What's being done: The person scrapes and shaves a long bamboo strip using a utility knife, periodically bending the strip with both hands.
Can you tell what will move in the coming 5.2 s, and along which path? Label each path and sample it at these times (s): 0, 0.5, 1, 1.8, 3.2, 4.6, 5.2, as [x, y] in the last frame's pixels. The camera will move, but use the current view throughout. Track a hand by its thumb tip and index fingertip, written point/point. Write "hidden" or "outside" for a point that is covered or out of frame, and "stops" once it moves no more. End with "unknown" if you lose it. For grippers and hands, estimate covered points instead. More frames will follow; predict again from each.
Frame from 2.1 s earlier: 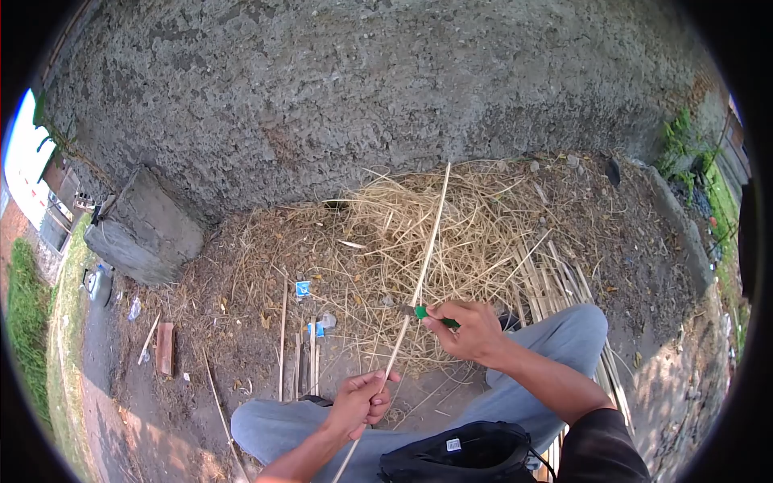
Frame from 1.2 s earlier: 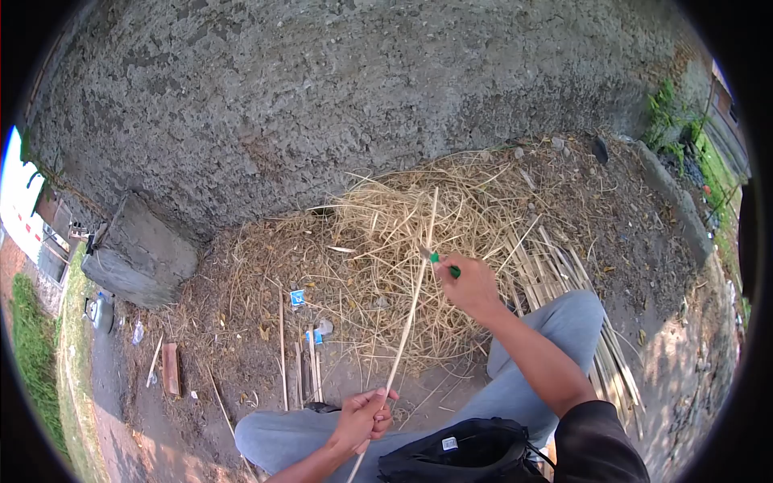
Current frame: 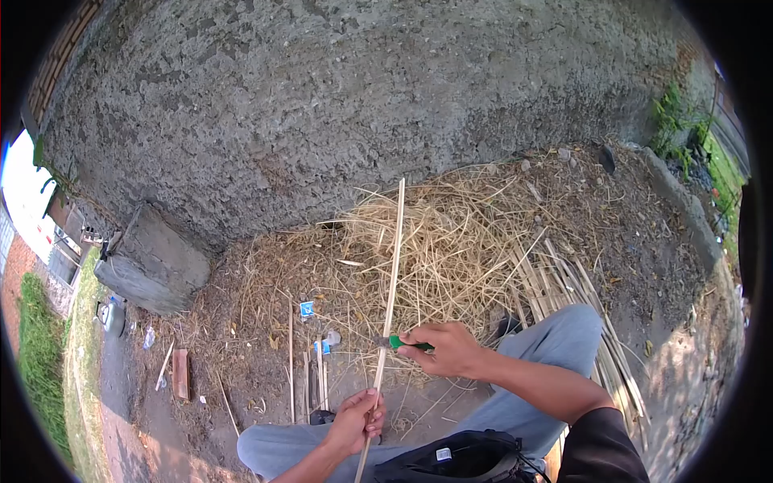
long bamboo strip: [385, 338] [384, 334] [384, 337] [381, 347] [376, 348] [399, 365] [375, 332]
green utility knife: [405, 343] [404, 345] [401, 347] [395, 348] [392, 353] [443, 266] [401, 316]
left hand: [371, 389]/[386, 400] [377, 387]/[385, 401] [374, 378]/[389, 395] [374, 377]/[381, 387] [370, 382]/[379, 398] [361, 439]/[370, 454] [357, 380]/[364, 398]
right hand: [403, 352]/[412, 344] [401, 355]/[410, 346] [401, 356]/[408, 348] [395, 358]/[401, 350] [394, 360]/[400, 353] [442, 271]/[446, 271] [400, 322]/[408, 317]

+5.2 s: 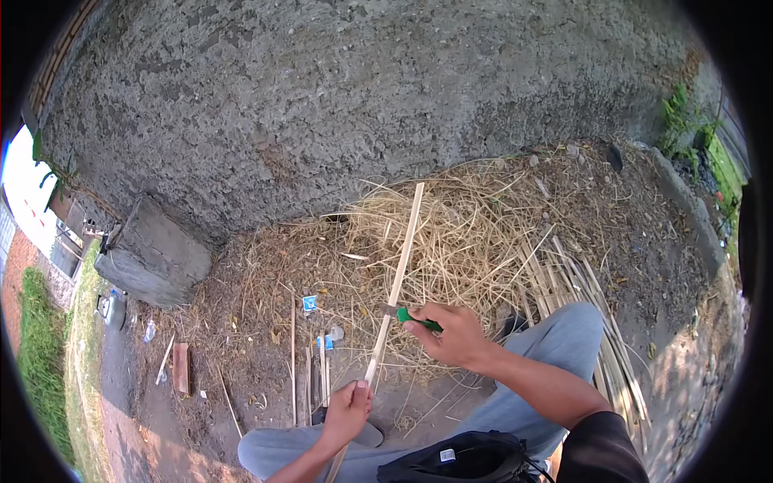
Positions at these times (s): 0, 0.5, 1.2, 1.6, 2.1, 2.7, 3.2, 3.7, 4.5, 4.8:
long bamboo strip: [383, 332] [388, 325] [376, 336] [406, 341] [386, 335] [383, 338] [391, 349] [401, 360] [353, 354] [379, 339]
green utility knife: [412, 318] [410, 340] [398, 341] [458, 269] [400, 354] [401, 338] [418, 308] [457, 255] [420, 292] [437, 284]
left hand: [363, 383]/[370, 401] [370, 369]/[379, 385] [366, 379]/[373, 397] [377, 394]/[382, 411] [370, 384]/[378, 401] [372, 391]/[379, 408] [378, 402]/[383, 417] [364, 442]/[366, 459] [335, 429]/[342, 444] [356, 413]/[357, 420]
right hand: [410, 324]/[419, 318] [408, 347]/[417, 341] [399, 348]/[402, 340] [453, 276]/[461, 276] [400, 362]/[407, 355] [401, 346]/[405, 339] [417, 311]/[426, 307] [455, 257]/[462, 261] [418, 296]/[422, 302] [436, 290]/[437, 291]

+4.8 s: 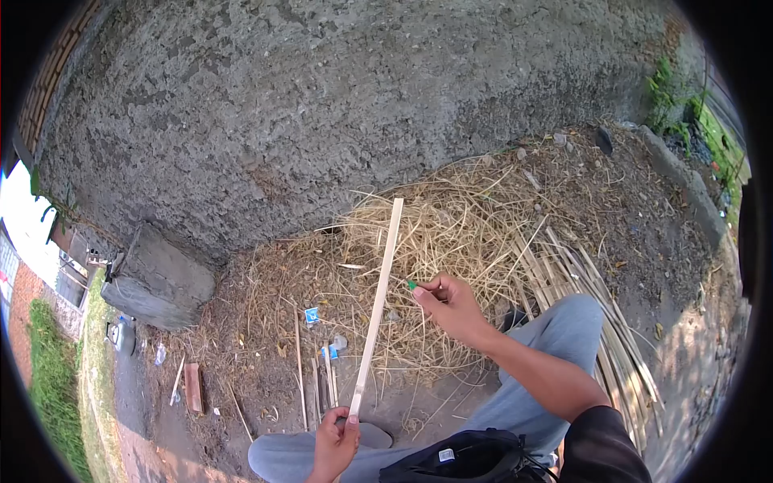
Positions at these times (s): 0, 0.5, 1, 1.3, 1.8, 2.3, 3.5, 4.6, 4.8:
long bamboo strip: [370, 344] [378, 334] [392, 333] [382, 345] [368, 350] [381, 352] [405, 364] [384, 365] [385, 365]
green utility knife: [418, 287] [437, 280] [406, 344] [393, 357] [380, 362] [400, 338] [454, 259] [401, 342] [402, 335]
left hand: [351, 416]/[354, 422] [370, 405]/[361, 397] [369, 375]/[380, 387] [365, 382]/[374, 395] [359, 387]/[370, 400] [366, 394]/[378, 409] [381, 420]/[382, 433] [365, 405]/[376, 417] [364, 405]/[375, 400]
right hand: [416, 293]/[419, 294] [437, 286]/[437, 288] [405, 352]/[412, 343] [393, 367]/[401, 358] [382, 369]/[385, 361] [396, 347]/[405, 341] [455, 264]/[461, 263] [398, 347]/[407, 341] [399, 344]/[408, 335]

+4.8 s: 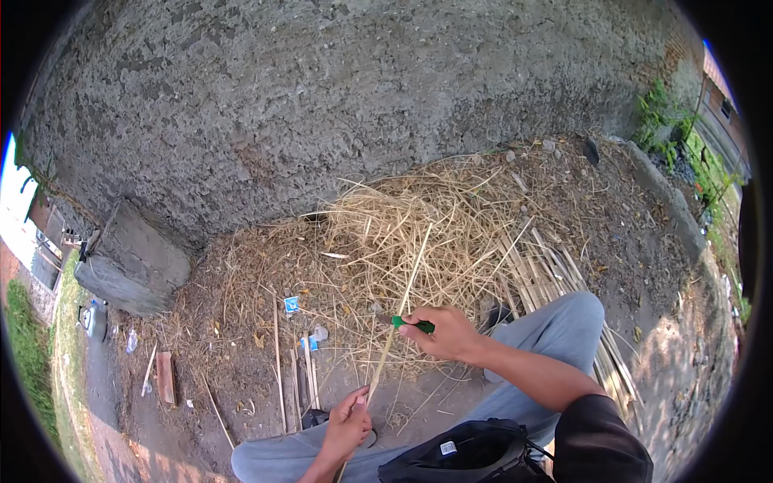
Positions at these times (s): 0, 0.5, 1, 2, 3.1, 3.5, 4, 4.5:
long bamboo strip: [383, 355] [397, 356] [371, 350] [394, 364] [421, 331] [428, 326] [437, 321] [400, 333]
green utility knife: [406, 322] [453, 259] [455, 243] [457, 272] [484, 256] [509, 221] [527, 230] [458, 316]
left hand: [362, 398]/[372, 392] [362, 418]/[366, 439] [347, 408]/[361, 401] [371, 414]/[377, 402] [397, 380]/[416, 379] unknown
right hand: [403, 331]/[411, 323] [451, 263]/[456, 263] [455, 247]/[460, 254] [447, 245]/[444, 255] [481, 223]/[469, 232] [501, 189]/[494, 194] [519, 201]/[517, 201] [461, 324]/[470, 312]

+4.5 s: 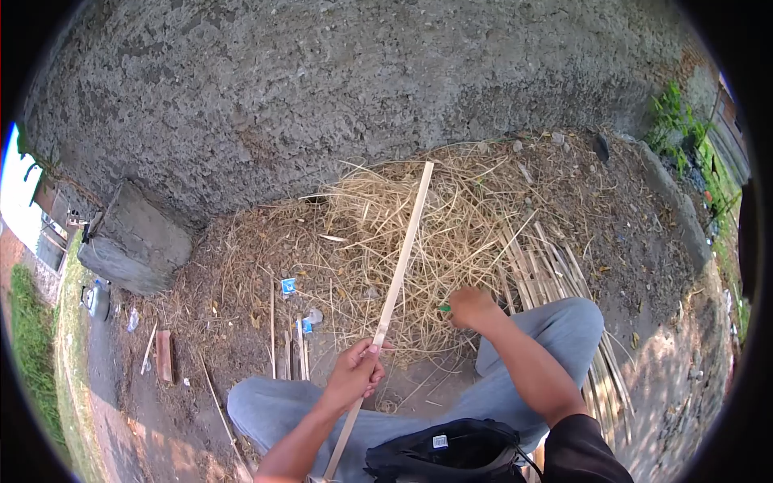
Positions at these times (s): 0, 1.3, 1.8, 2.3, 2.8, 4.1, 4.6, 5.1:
long bamboo strip: [384, 324] [371, 329] [363, 329] [364, 324] [361, 328] [380, 356] [362, 344] [358, 333]
green utility knife: [448, 309] [410, 293] [391, 323] [385, 328] [384, 322] [447, 249] [412, 263] [385, 321]
left hand: [377, 348]/[390, 348] [370, 348]/[378, 339] [364, 345]/[374, 341] [353, 345]/[369, 358] [354, 346]/[369, 359] [356, 389]/[371, 399] [356, 361]/[372, 365] [358, 349]/[374, 357]
right hand: [451, 318]/[461, 306] [409, 298]/[407, 286] [390, 331]/[387, 314] [384, 337]/[381, 319] [384, 329]/[382, 312] [442, 253]/[448, 251] [411, 267]/[411, 275] [384, 327]/[384, 312]

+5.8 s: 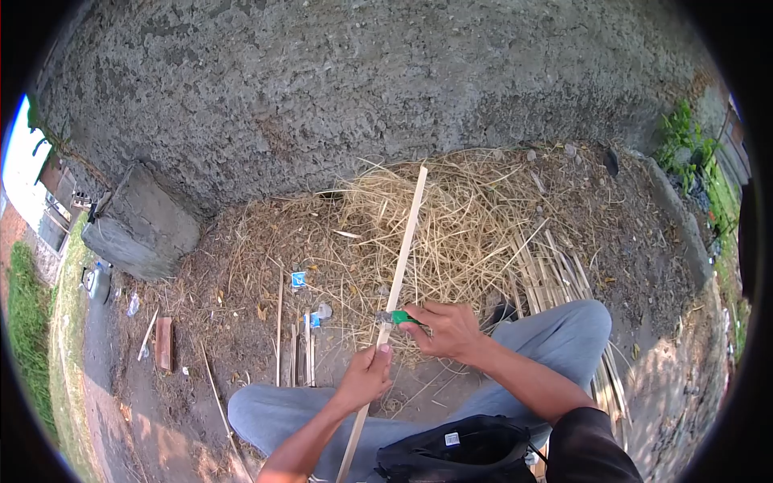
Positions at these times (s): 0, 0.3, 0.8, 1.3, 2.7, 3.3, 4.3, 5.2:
long bamboo strip: [386, 326] [387, 321] [401, 334] [405, 350] [381, 343] [369, 346] [376, 311] [388, 325]
green utility knife: [405, 318] [405, 311] [434, 270] [453, 250] [432, 265] [474, 240] [459, 256] [409, 320]
left hand: [387, 345]/[387, 365] [388, 343]/[388, 363] [396, 368]/[390, 389] [390, 400]/[384, 418] [365, 397]/[357, 401] [350, 402]/[346, 405] [357, 338]/[367, 352] [380, 335]/[386, 352]
right hand: [406, 326]/[407, 311] [405, 319]/[408, 304] [431, 274]/[437, 262] [452, 253]/[455, 248] [429, 269]/[431, 263] [473, 239]/[475, 248] [459, 261]/[454, 260] [407, 327]/[408, 310]

